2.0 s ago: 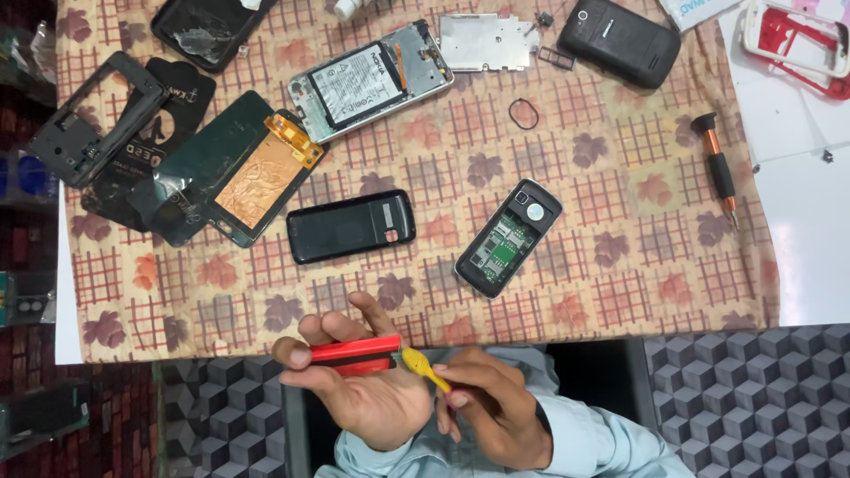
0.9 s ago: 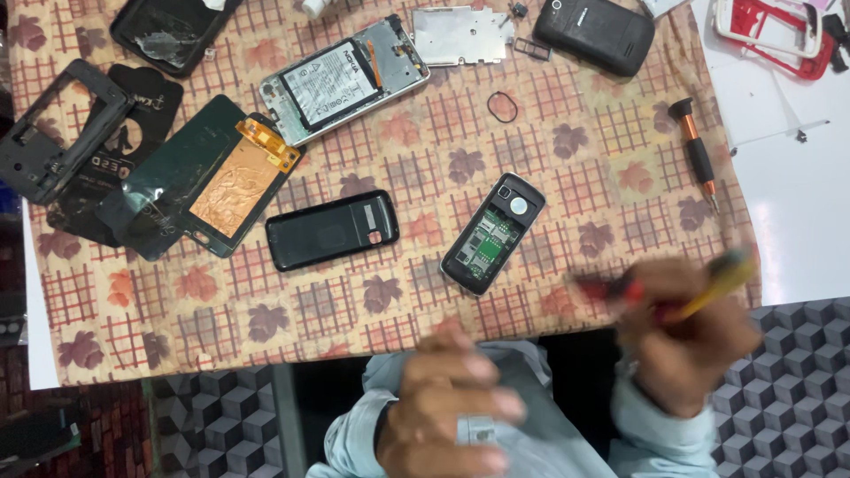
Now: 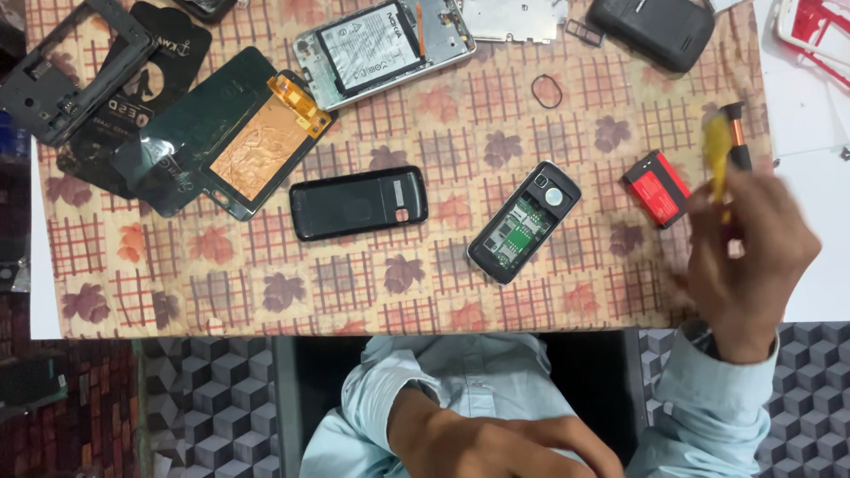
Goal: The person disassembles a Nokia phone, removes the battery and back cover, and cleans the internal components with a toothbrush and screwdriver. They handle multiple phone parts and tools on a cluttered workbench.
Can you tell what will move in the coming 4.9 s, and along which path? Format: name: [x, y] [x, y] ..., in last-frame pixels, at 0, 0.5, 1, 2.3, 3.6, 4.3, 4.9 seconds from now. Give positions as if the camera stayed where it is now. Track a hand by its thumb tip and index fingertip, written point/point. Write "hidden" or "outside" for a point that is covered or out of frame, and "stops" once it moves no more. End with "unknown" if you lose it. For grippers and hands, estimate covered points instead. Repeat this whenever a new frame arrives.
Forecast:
red phone battery: [659, 189] [659, 189] [659, 189] [659, 189] [665, 179] [574, 174] [521, 150]
yellow and pink toothbrush: [724, 210] [626, 260] [602, 251] [621, 245] [717, 202] [644, 179] [603, 161]
black phone with exposed green circuit board: [525, 223] [521, 224] [514, 218] [538, 228] [529, 246] stops
glossy black phone back cover: [359, 202] [359, 202] [359, 202] [359, 202] [368, 196] [394, 185] [399, 190]
left hand: outside [509, 282]/[490, 234] [509, 275]/[482, 231] [493, 274]/[494, 209] [395, 224]/[360, 174] [417, 219]/[394, 158] [411, 242]/[388, 171]
right hand: [696, 200]/[702, 178] [605, 270]/[578, 227] [576, 270]/[547, 214] [605, 270]/[554, 245] [641, 230]/[677, 166] [588, 201]/[588, 154] [546, 186]/[546, 124]

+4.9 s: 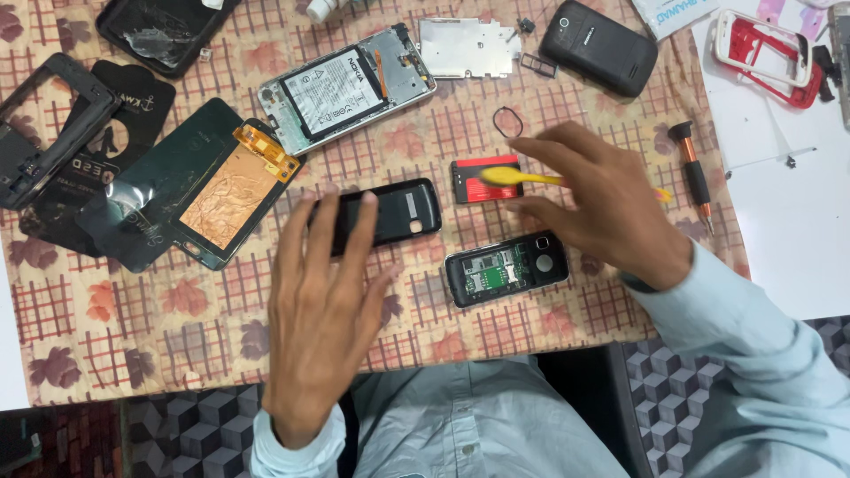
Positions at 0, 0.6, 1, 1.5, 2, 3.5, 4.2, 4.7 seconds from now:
yellow and pink toothbrush: [571, 183] [607, 257] [614, 294] [607, 313] [595, 257] [664, 216] stops
black phone with exposed green circuit board: [506, 270] [503, 269] [510, 288] [509, 299] [504, 290] [511, 285] [528, 303] [527, 301]
orange and black screwdriver: [695, 175] [695, 175] [695, 175] [695, 175] [695, 175] [667, 337] [661, 357] [621, 360]
left hand: [390, 269]/[364, 200] [469, 310]/[464, 248] [453, 315]/[475, 269] [472, 337]/[478, 295] [473, 341]/[458, 276] [470, 335]/[453, 273] [476, 335]/[471, 280] [488, 345]/[476, 278]
right hand: [519, 206]/[515, 148] [567, 283]/[553, 224] [579, 286]/[582, 267] [565, 304]/[565, 277] [555, 268]/[546, 229] [672, 324]/[724, 303] [719, 366]/[651, 334] [679, 396]/[626, 357]

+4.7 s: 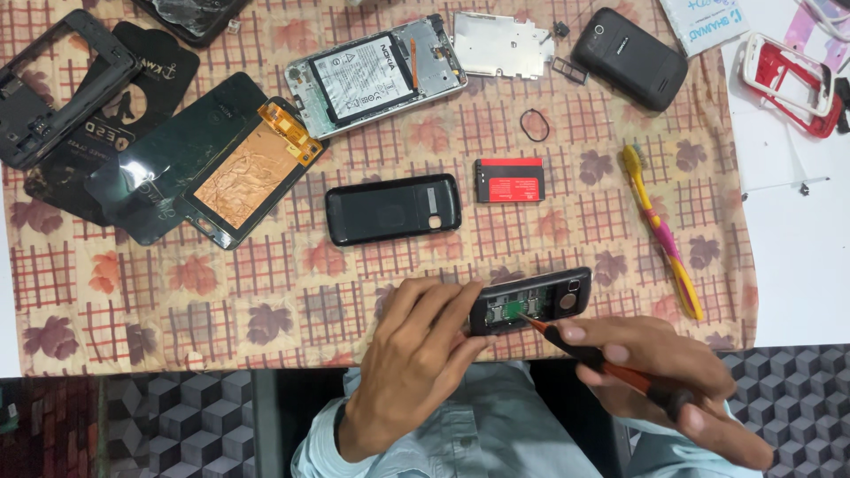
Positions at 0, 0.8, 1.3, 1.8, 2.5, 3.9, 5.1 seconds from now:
black phone with exposed green circuit board: [526, 303] [522, 294] [475, 282] stops
orange and black screwdriver: [614, 368] [737, 347] [657, 309] [604, 288] [576, 311] [573, 287] [584, 290]
left hand: [485, 344]/[479, 277] [560, 356]/[570, 336] [470, 326]/[486, 269] [467, 322]/[479, 258] [467, 323]/[475, 259] [466, 322]/[471, 253] [461, 321]/[471, 253]
right hand: [674, 407]/[625, 366] [816, 342]/[719, 325] [652, 318]/[742, 323] [597, 297]/[670, 279] [579, 311]/[595, 318] [552, 302]/[593, 275] [564, 306]/[612, 288]

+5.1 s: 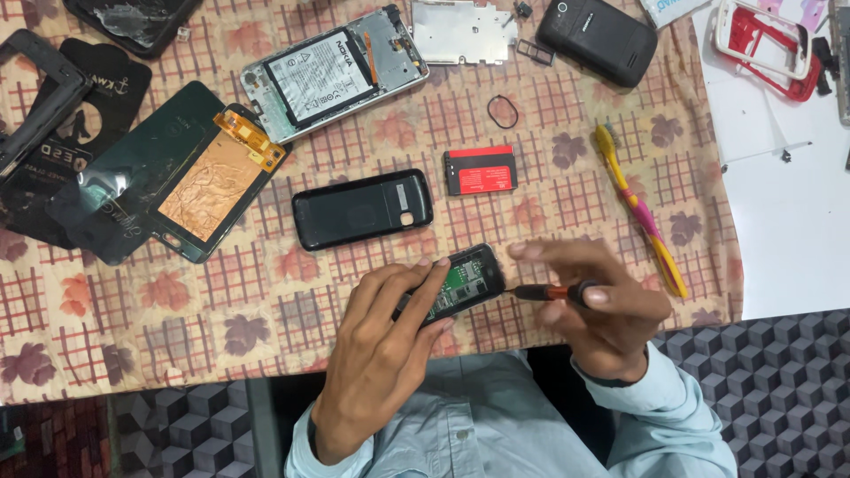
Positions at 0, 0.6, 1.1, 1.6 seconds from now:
right hand: [540, 306]/[583, 287] [543, 302]/[593, 283] [534, 311]/[595, 281] [535, 291]/[608, 263]

